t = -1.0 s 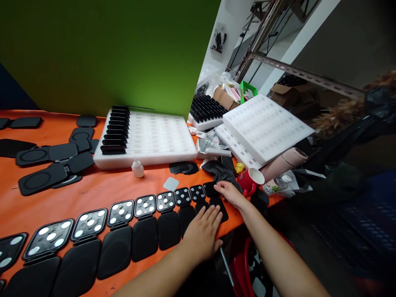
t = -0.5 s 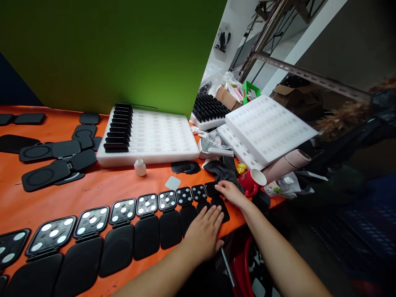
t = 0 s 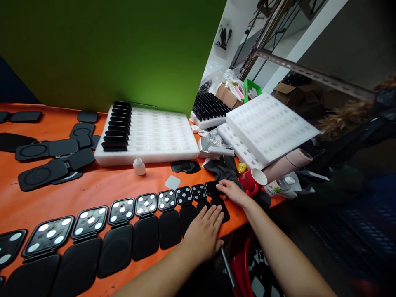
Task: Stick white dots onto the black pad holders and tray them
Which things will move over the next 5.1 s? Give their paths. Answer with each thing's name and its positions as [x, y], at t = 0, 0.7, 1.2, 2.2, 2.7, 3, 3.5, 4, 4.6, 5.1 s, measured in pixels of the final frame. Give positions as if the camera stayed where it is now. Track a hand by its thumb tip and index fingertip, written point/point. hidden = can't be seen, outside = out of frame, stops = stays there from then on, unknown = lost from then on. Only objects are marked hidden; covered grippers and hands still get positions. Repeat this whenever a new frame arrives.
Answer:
glossy black square cover plate: [173, 182] [173, 182] [173, 182] [168, 183] [188, 178] [198, 182] [178, 188] [169, 186] [169, 186] [165, 193]
black hinged pad holder: [168, 216] [168, 216] [168, 216] [168, 216] [183, 203] [185, 200] [171, 204] [164, 203] [166, 206] [166, 206]
black hinged pad holder: [186, 210] [186, 210] [186, 210] [186, 210] [200, 203] [199, 204] [187, 212] stops
left hand: [227, 242]/[225, 214] [226, 242]/[224, 214] [226, 242]/[225, 214] [226, 235]/[235, 220] [225, 240]/[227, 216] [226, 241]/[226, 214] [197, 239]/[203, 231] [181, 237]/[179, 211] [186, 244]/[179, 215] [184, 241]/[179, 214]
right hand: [216, 185]/[222, 190] [214, 186]/[221, 190] [213, 186]/[219, 189] [164, 189]/[173, 177] [191, 175]/[188, 175] [200, 177]/[198, 178] [178, 181]/[175, 182] [168, 183]/[168, 183] [173, 180]/[175, 183] [169, 185]/[172, 189]

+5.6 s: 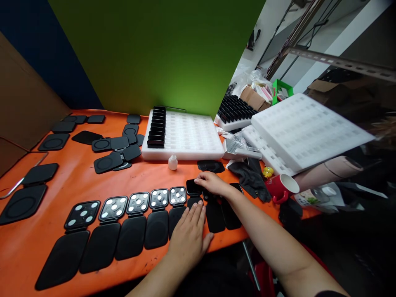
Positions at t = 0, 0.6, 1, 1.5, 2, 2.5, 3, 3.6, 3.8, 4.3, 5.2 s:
left hand: [212, 232]/[207, 208] [212, 233]/[207, 207] [211, 234]/[207, 208] [212, 233]/[207, 208] [213, 233]/[207, 207] [212, 232]/[206, 208] [211, 231]/[206, 209] [207, 231]/[212, 212] [211, 232]/[216, 216] [238, 238]/[239, 216] [237, 239]/[236, 213]
right hand: [195, 181]/[199, 185] [196, 180]/[201, 185] [196, 181]/[200, 186] [195, 182]/[199, 185] [190, 184]/[199, 181] [206, 197]/[194, 191] [197, 196]/[192, 189] [209, 168]/[209, 162] [210, 169]/[209, 161] [212, 171]/[211, 162] [228, 187]/[230, 192]

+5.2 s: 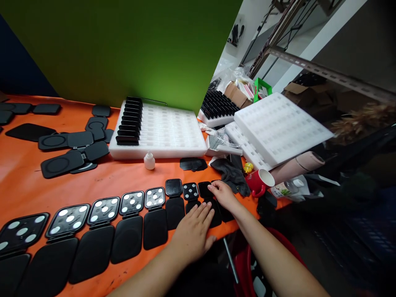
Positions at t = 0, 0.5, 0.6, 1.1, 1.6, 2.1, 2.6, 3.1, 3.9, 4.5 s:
glossy black square cover plate: hidden hidden hidden hidden hidden hidden [187, 165] [194, 191] stops
right hand: [210, 185]/[212, 191] [208, 186]/[212, 190] [208, 186]/[212, 190] [206, 186]/[211, 190] [207, 203]/[201, 195] [195, 175]/[194, 173] [187, 171]/[187, 161] [197, 184]/[200, 187] [190, 187]/[194, 188] [190, 190]/[192, 186]

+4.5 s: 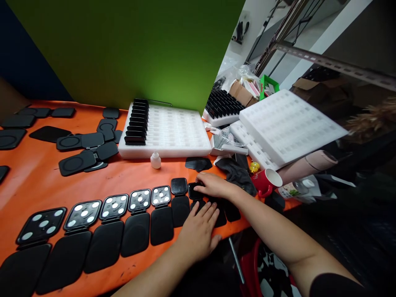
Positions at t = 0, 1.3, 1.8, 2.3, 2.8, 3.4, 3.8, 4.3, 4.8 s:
glossy black square cover plate: hidden [190, 163] [191, 164] [160, 200] [160, 200] [159, 200] [155, 200] [156, 196] [156, 196]
right hand: [195, 189]/[197, 184] [188, 167]/[191, 161] [191, 165]/[191, 165] [159, 193]/[162, 195] [158, 194]/[162, 194] [175, 198]/[165, 197] [166, 215]/[158, 207] [195, 170]/[195, 163] [196, 172]/[197, 161]

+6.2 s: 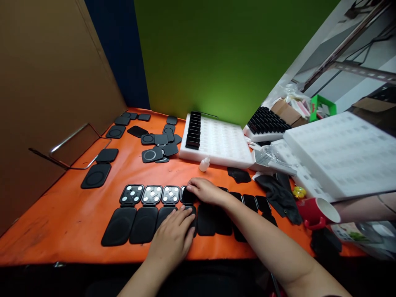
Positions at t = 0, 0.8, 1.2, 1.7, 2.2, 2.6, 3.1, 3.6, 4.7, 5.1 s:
glossy black square cover plate: [188, 195] [187, 195] [188, 194] [187, 194] [188, 194] [191, 193] [192, 202] [192, 219] [189, 233] [192, 194]
black hinged pad holder: [188, 207] [188, 207] [188, 207] [188, 207] [188, 207] [190, 207] [191, 222] [194, 236] [191, 252] [190, 210]
left hand: [191, 228]/[196, 215] [191, 227]/[196, 216] [191, 227]/[196, 215] [192, 227]/[197, 212] [192, 228]/[197, 213] [188, 222]/[193, 207] [192, 202]/[188, 206] [194, 225]/[190, 226] [187, 233]/[188, 222] [185, 241]/[192, 218]
right hand: [187, 186]/[188, 190] [186, 187]/[188, 190] [201, 187]/[199, 186] [190, 208]/[182, 198] [190, 190]/[192, 185] [193, 186]/[192, 186] [191, 198]/[194, 203] [191, 219]/[194, 221] [198, 231]/[198, 238] [196, 190]/[194, 185]

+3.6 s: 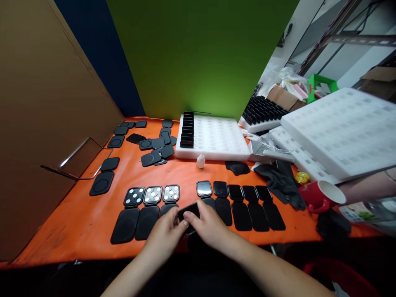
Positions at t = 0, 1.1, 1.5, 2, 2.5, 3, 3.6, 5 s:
glossy black square cover plate: [189, 213] [187, 225] [190, 190] [188, 191] [188, 191] hidden hidden hidden
glossy black square cover plate: hidden hidden hidden hidden [228, 172] [170, 190] [169, 193] [171, 195]
black hinged pad holder: [192, 229] [191, 243] [189, 205] stops
left hand: [191, 218]/[188, 219] [185, 226]/[187, 216] [185, 233]/[190, 212] [188, 232]/[192, 211] [184, 230]/[189, 212] [180, 226]/[187, 212] [181, 225]/[186, 212] [179, 223]/[187, 214]
right hand: [188, 213]/[192, 215] [195, 223]/[196, 230] [193, 186]/[192, 182] [225, 174]/[224, 172] [231, 169]/[230, 171] [169, 183]/[173, 187] [164, 186]/[171, 189] [170, 184]/[176, 186]

